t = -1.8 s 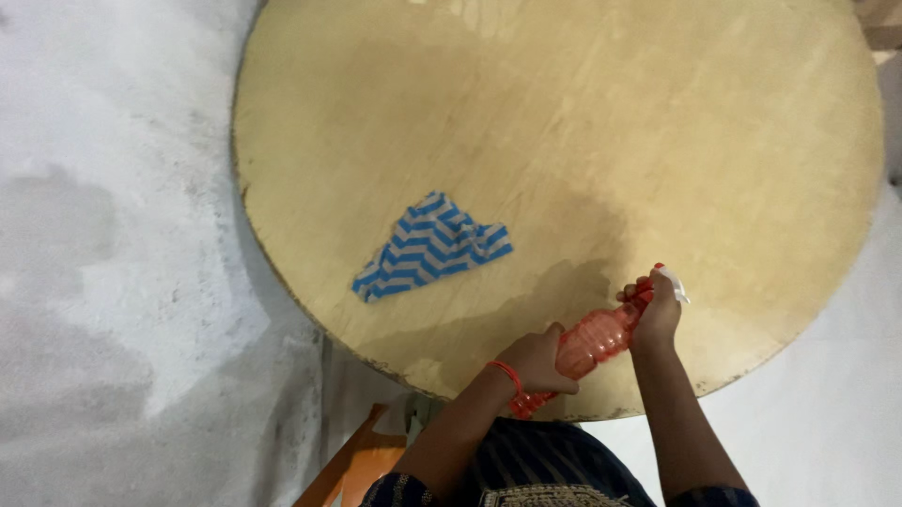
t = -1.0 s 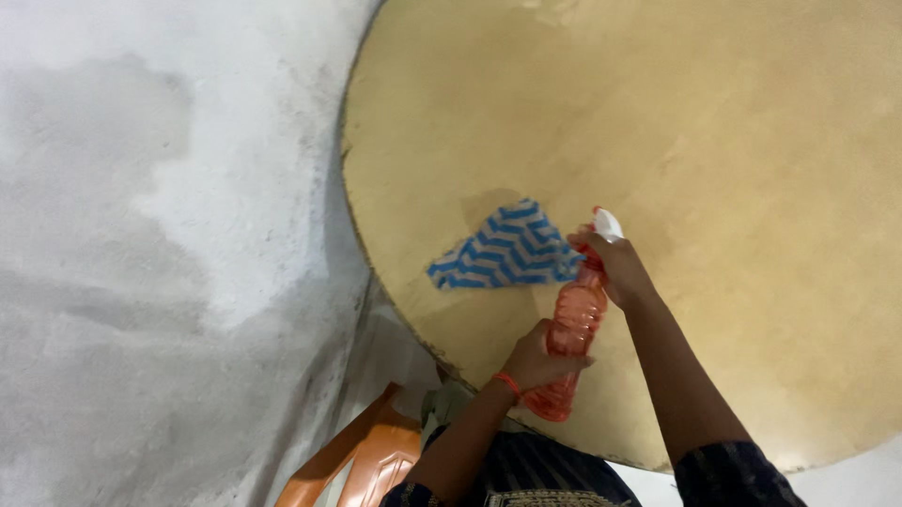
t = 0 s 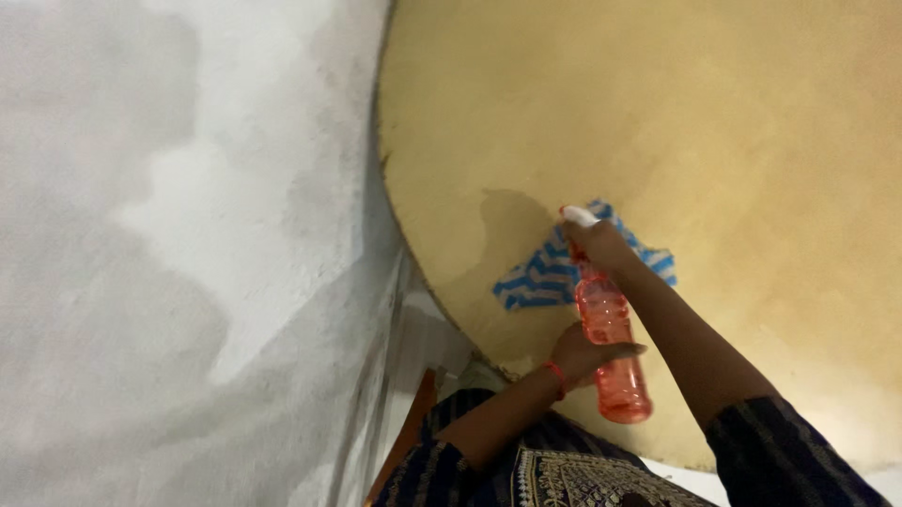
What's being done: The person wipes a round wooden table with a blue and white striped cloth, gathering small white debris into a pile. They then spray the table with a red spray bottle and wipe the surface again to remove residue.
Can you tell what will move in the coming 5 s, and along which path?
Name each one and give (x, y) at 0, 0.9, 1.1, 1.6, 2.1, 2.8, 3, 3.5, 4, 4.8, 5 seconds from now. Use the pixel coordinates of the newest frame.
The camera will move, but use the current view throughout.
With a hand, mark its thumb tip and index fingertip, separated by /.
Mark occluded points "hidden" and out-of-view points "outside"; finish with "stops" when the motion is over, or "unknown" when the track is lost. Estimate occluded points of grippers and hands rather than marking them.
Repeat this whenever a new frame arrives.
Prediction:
red spray bottle: (605, 318) (589, 411) (588, 407) (628, 410) (708, 422) (753, 358) (792, 358) (798, 402) (784, 399) (733, 327) (737, 321)
left hand: (640, 353)/(625, 337) (566, 430)/(551, 396) (574, 429)/(559, 405) (612, 432)/(593, 401) (697, 449)/(671, 413) (760, 409)/(713, 370) (813, 412)/(760, 375) (810, 427)/(765, 403) (804, 419)/(765, 405) (753, 358)/(698, 342) (754, 346)/(698, 333)
right hand: (565, 223)/(568, 243) (669, 408)/(658, 405) (674, 394)/(669, 394) (721, 400)/(714, 400) (809, 407)/(795, 406) (820, 280)/(784, 272) (820, 257)/(780, 259) (700, 350)/(676, 332) (695, 335)/(697, 336) (782, 235)/(763, 236) (796, 237)/(783, 232)

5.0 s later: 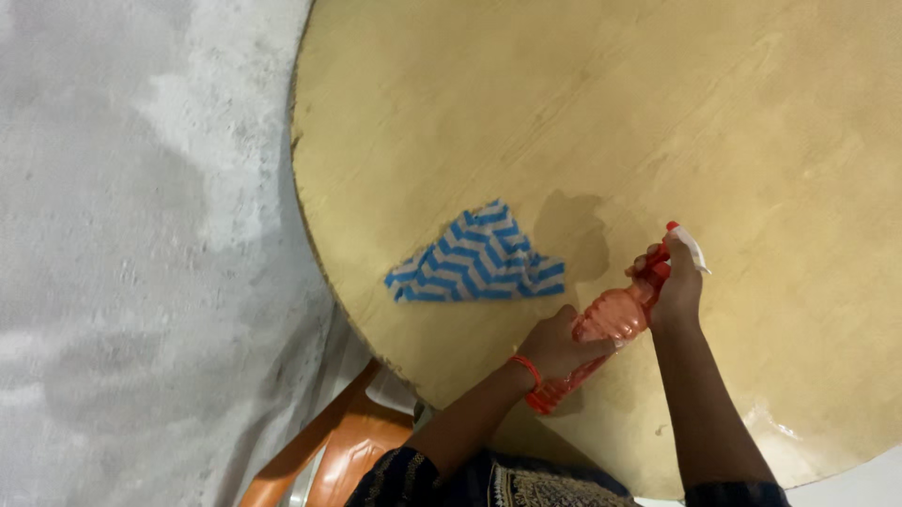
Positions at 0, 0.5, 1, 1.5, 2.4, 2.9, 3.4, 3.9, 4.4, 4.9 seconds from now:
red spray bottle: (609, 323) (609, 298) (619, 291) (615, 332) (464, 279) (458, 223) (506, 267) (521, 286) (518, 292) (431, 171)
left hand: (614, 348)/(574, 333) (607, 333)/(568, 323) (603, 331)/(569, 321) (587, 328)/(592, 322) (497, 314)/(504, 293) (529, 319)/(508, 253) (535, 348)/(529, 302) (533, 355)/(529, 312) (529, 353)/(516, 320) (465, 245)/(453, 212)
right hand: (674, 238)/(666, 232) (665, 234)/(660, 224) (659, 229)/(654, 222) (640, 230)/(632, 237) (536, 212)/(541, 197) (582, 220)/(580, 174) (602, 236)/(594, 217) (610, 247)/(601, 242) (612, 251)/(615, 243) (524, 278)/(539, 249)

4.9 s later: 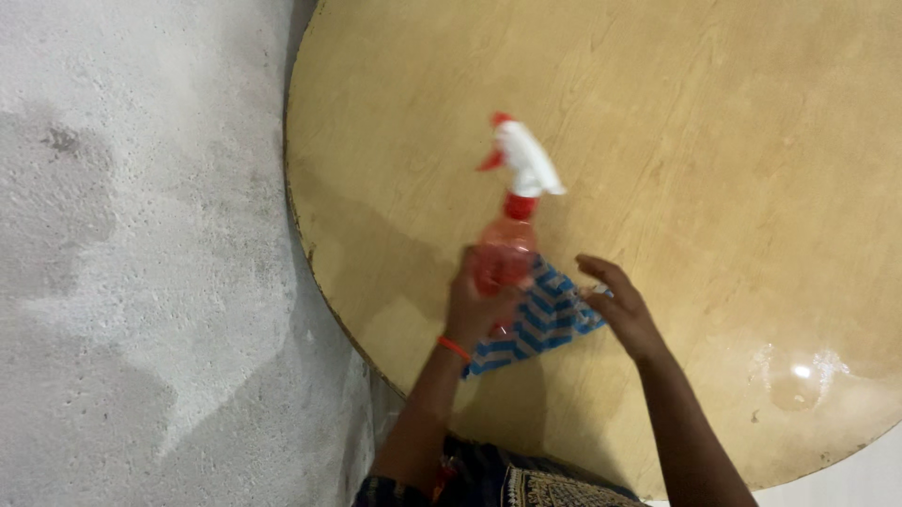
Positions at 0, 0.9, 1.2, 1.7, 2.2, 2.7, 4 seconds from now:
red spray bottle: (507, 246) (400, 199) stops
blue and white striped cloth: (544, 315) (533, 317) (546, 308) (634, 198) (590, 311) (600, 248) (632, 329)
left hand: (525, 283)/(501, 256) (495, 311)/(474, 279) (528, 311)/(542, 300) (601, 195)/(597, 179) (545, 347)/(535, 329) (591, 303)/(562, 268) (593, 290)/(556, 253)
right hand: (586, 291)/(585, 258) (555, 326)/(559, 305) (569, 346)/(562, 319) (688, 231)/(705, 219) (644, 372)/(643, 351) (565, 268)/(565, 227) (601, 374)/(598, 328)

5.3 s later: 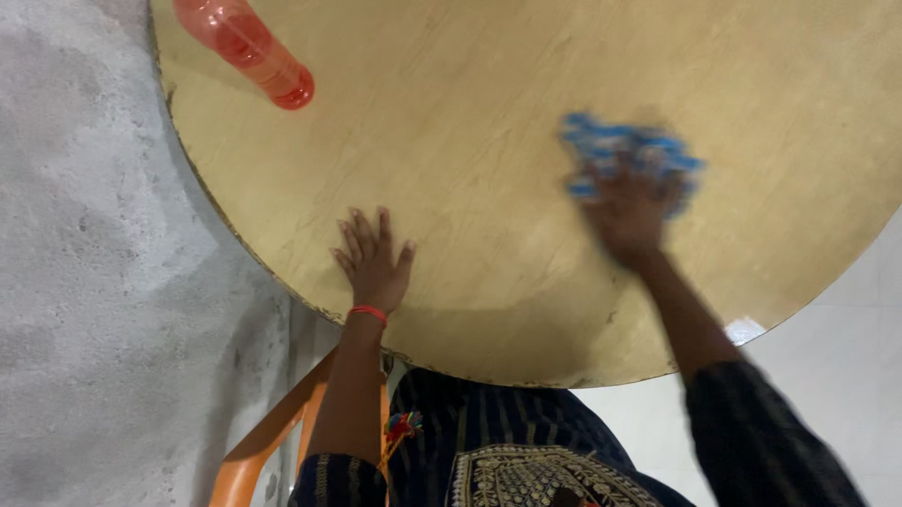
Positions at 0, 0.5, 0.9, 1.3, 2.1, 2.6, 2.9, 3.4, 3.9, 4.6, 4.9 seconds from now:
red spray bottle: (240, 38) (240, 38) (240, 38) (240, 38) (240, 38) (240, 38) (240, 38) (110, 50) outside outside outside
blue and white striped cloth: (629, 163) (541, 290) (377, 208) (567, 203) (388, 134) (451, 251) (371, 222) (405, 274) (164, 122) outside (348, 71)
left hand: (412, 243)/(380, 209) (409, 250)/(361, 206) (357, 242)/(314, 205) (349, 246)/(306, 212) (273, 179)/(227, 146) (295, 216)/(237, 167) (284, 213)/(215, 157) (252, 107)/(199, 73) (158, 96)/(112, 73) (117, 87)/(78, 72) (115, 74)/(66, 52)
right hand: (585, 205)/(592, 165) (506, 354)/(500, 307) (363, 266)/(357, 227) (526, 241)/(551, 196) (359, 180)/(370, 130) (398, 280)/(429, 240) (328, 239)/(341, 197) (358, 309)/(364, 263) (174, 182)/(149, 157) outside (308, 96)/(329, 52)

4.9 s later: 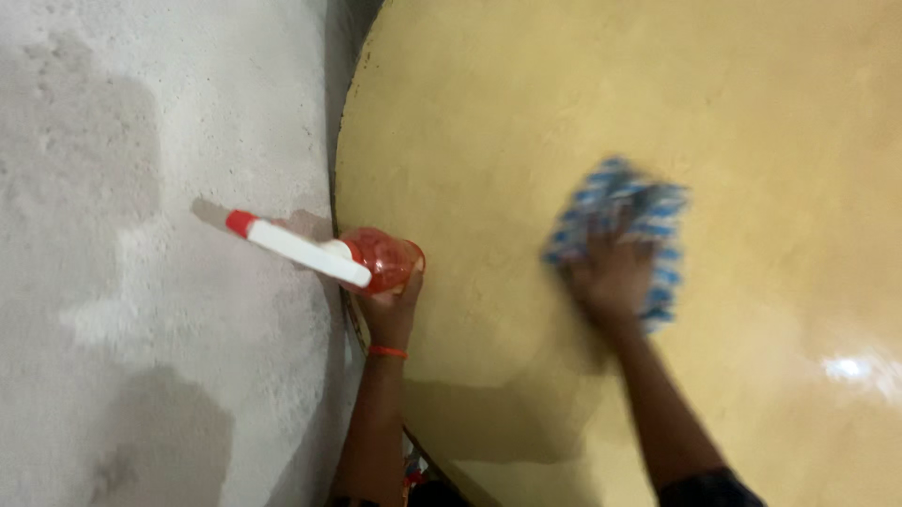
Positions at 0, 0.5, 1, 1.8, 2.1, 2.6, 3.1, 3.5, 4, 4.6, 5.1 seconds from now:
red spray bottle: (374, 261) (470, 170) stops
blue and white striped cloth: (623, 234) (550, 342) (809, 434) outside (723, 363) (557, 207) outside (867, 421) (695, 445) (826, 365) (627, 300)
left hand: (417, 270)/(350, 241) (515, 326)/(456, 289) (617, 367)/(579, 313) (622, 368)/(584, 317) (614, 368)/(581, 318) (602, 371)/(557, 318) (600, 367)/(559, 312) (615, 367)/(581, 313) (624, 369)/(588, 321) (610, 371)/(572, 317) (620, 373)/(583, 324)
right hand: (566, 255)/(592, 211) (534, 383)/(529, 346) (748, 423)/(806, 407) (861, 410)/outside (657, 376)/(683, 333) (527, 243)/(511, 206) (891, 272)/outside (808, 406)/(860, 389) (645, 473)/(653, 438) (767, 348)/(825, 327) (585, 334)/(581, 291)

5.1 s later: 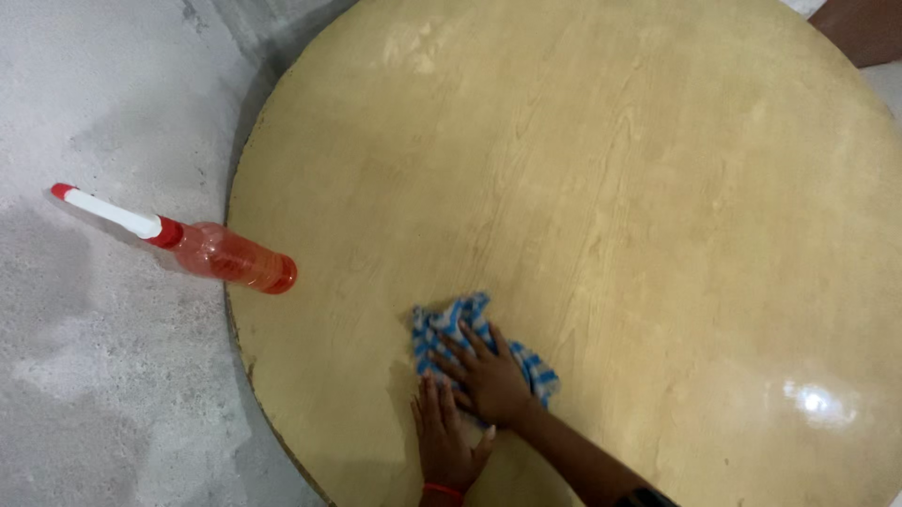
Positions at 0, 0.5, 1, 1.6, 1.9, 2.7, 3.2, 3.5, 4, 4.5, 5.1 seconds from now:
blue and white striped cloth: (475, 349) (634, 274) (649, 407) (721, 453) (754, 355) (602, 366) (800, 328) (822, 364) (670, 370) (763, 390) (408, 414)
left hand: (491, 422)/(440, 380) (497, 416)/(451, 372) (503, 417)/(461, 370) (540, 501)/(495, 381) (539, 498)/(498, 381) (528, 502)/(491, 394) (591, 472)/(518, 381) (627, 486)/(544, 386) (626, 488)/(547, 387) (623, 469)/(549, 392) (457, 452)/(397, 440)
right hand: (443, 389)/(432, 350) (607, 284)/(624, 249) (604, 425)/(630, 389) (700, 485)/(698, 439) (706, 346)/(741, 321) (583, 409)/(574, 368) (773, 346)/(776, 309) (781, 391)/(800, 348) (661, 409)/(643, 367) (732, 428)/(732, 378) (418, 465)/(387, 437)

